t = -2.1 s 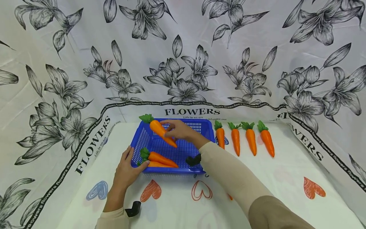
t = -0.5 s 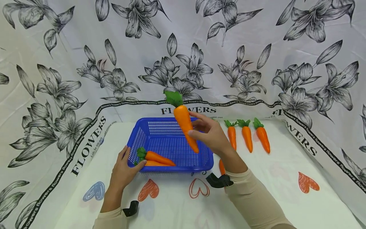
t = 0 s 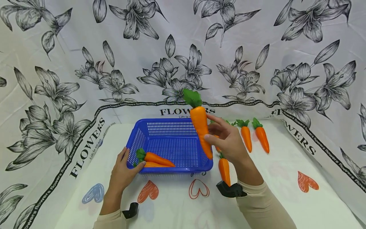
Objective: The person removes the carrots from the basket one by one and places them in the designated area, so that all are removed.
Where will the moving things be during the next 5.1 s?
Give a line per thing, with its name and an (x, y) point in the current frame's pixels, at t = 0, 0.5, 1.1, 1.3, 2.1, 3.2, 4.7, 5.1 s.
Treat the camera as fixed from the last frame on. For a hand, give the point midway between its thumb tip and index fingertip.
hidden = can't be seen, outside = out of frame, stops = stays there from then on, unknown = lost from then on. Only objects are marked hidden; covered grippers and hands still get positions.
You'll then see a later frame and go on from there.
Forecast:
orange toy carrot with green leaves: (201, 127) (224, 130) (246, 132) (247, 131) (250, 147) (246, 164) (241, 170) (241, 170)
right hand: (203, 126) (223, 130) (242, 135) (245, 137) (251, 150) (244, 164) (239, 171) (238, 171)

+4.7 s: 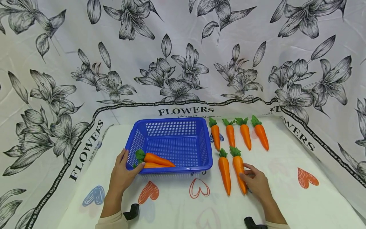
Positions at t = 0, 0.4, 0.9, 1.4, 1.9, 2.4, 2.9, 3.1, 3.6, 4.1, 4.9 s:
right hand: (238, 170) (238, 170) (241, 168) (248, 161) (251, 153) (246, 144) (233, 134) (223, 130) (202, 124) (190, 125) (168, 122)

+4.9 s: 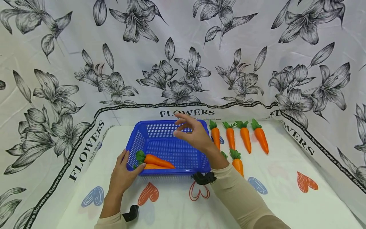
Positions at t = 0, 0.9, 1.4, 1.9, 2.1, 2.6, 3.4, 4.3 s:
right hand: (170, 123) (156, 126) (151, 131) (148, 139) (147, 143) (149, 154) (151, 161) (152, 155)

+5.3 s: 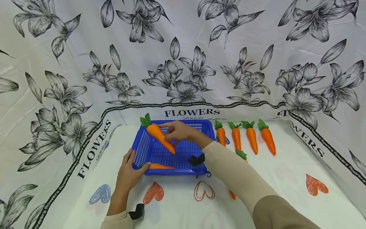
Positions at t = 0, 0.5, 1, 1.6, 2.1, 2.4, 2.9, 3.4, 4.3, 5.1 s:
orange toy carrot with green leaves: (159, 136) (163, 135) (173, 139) (187, 142) (199, 146) (210, 147) (226, 147) (239, 147) (261, 150) (267, 157)
right hand: (156, 133) (162, 133) (172, 135) (187, 139) (200, 142) (211, 144) (227, 144) (240, 146) (263, 149) (269, 156)

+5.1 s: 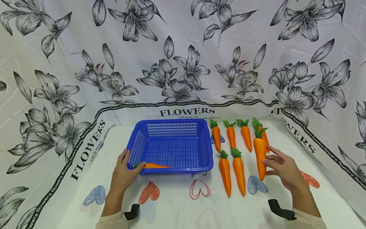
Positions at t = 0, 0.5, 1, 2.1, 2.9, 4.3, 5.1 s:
orange toy carrot with green leaves: (261, 155) (260, 161) (259, 166) (258, 170) (257, 169) (255, 167) (255, 167)
right hand: (262, 154) (261, 159) (259, 166) (259, 170) (259, 169) (270, 145) (251, 133)

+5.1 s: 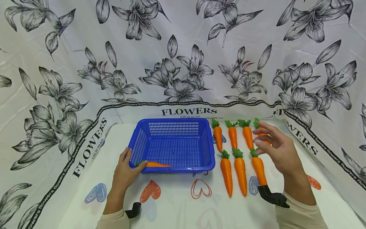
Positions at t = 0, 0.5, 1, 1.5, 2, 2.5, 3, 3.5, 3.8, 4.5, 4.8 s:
right hand: (255, 134) (235, 126) (215, 124) (196, 122) (179, 124) (165, 125) (157, 130) (153, 135) (152, 139) (149, 150) (148, 156)

